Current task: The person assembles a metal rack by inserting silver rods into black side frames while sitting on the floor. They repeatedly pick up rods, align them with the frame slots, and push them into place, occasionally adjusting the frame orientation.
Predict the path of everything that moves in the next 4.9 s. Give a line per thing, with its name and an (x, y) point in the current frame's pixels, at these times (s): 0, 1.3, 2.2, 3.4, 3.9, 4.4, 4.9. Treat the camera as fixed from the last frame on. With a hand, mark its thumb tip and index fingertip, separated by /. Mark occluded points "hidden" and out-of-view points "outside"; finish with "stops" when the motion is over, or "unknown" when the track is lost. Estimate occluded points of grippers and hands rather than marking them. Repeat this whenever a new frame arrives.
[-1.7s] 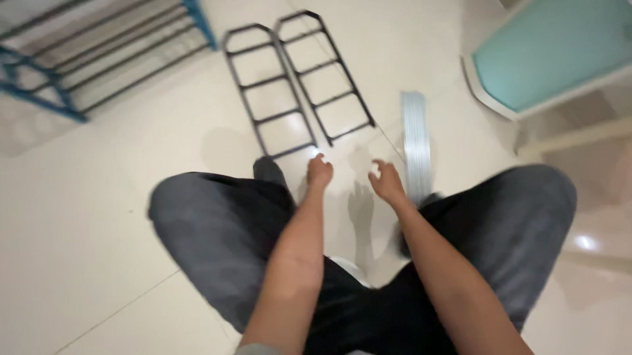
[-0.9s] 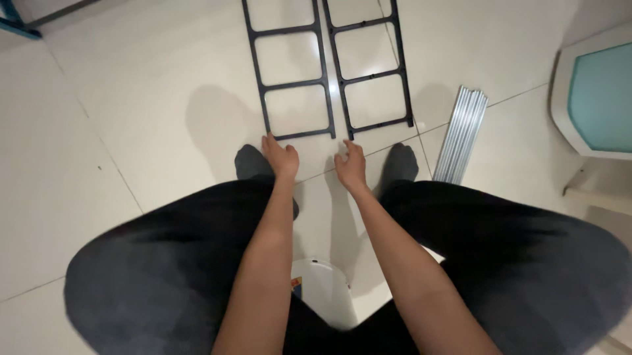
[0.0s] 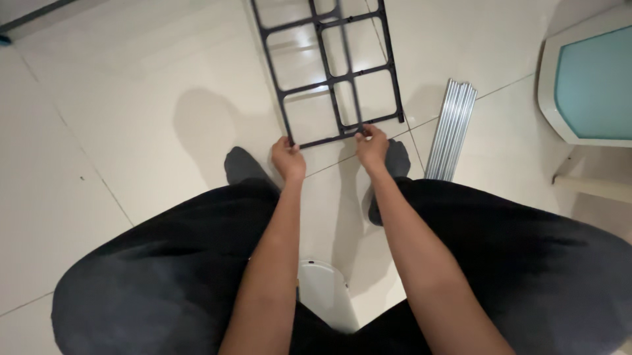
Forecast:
black ladder-shaped side frame: (309, 59) (346, 41) (339, 40) (356, 28) (372, 69) stops
black ladder-shaped side frame: (357, 45) (352, 51) (342, 49) (357, 32) (372, 73) stops
left hand: (293, 148)/(288, 140) (344, 124)/(332, 114) (319, 126)/(315, 116) (334, 119)/(322, 105) (348, 107)/(338, 85) (210, 86)/(194, 58) (191, 93)/(173, 74)
right hand: (357, 135)/(362, 128) (394, 108)/(398, 100) (377, 117)/(380, 108) (384, 115)/(396, 102) (413, 103)/(422, 83) (398, 39)/(402, 20) outside

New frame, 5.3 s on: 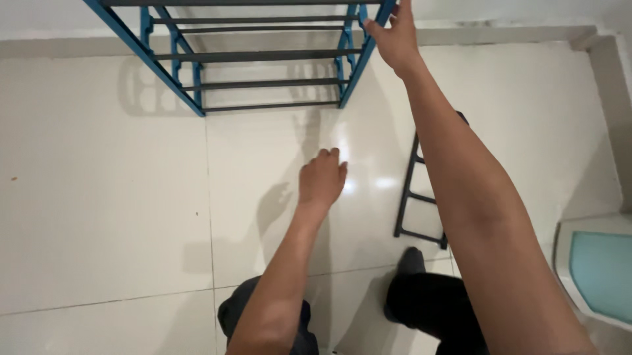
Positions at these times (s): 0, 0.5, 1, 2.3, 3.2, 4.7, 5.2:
blue shoe rack with dark rods: (257, 39) (321, 79) (369, 123) (428, 111) (435, 118) (423, 122) (437, 128)
left hand: (346, 166)/(337, 163) (320, 129)/(309, 116) (242, 118)/(218, 96) (311, 98)/(299, 77) (288, 112)/(294, 95) (276, 107)/(282, 92) (283, 109)/(263, 94)
right hand: (373, 23)/outside (438, 80)/(464, 54) (471, 103)/(511, 80) (327, 117)/(331, 89) (301, 124)/(317, 114) (294, 128)/(321, 122) (328, 129)/(332, 111)

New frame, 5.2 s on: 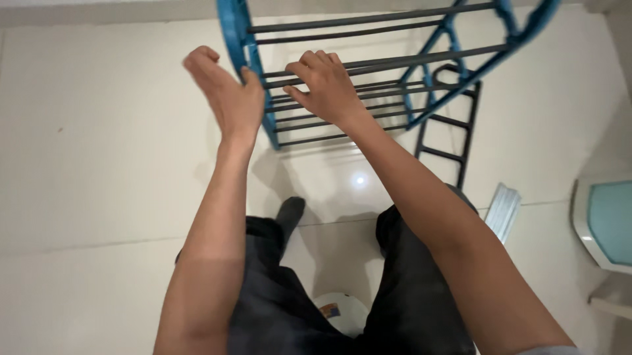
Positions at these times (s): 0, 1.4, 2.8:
blue shoe rack with dark rods: (370, 69) (285, 89) (272, 87)
left hand: (241, 70)/(219, 55) (345, 75)/(343, 75) (375, 78)/(361, 71)
right hand: (288, 89)/(289, 71) (437, 64)/(445, 49) (441, 50)/(438, 57)

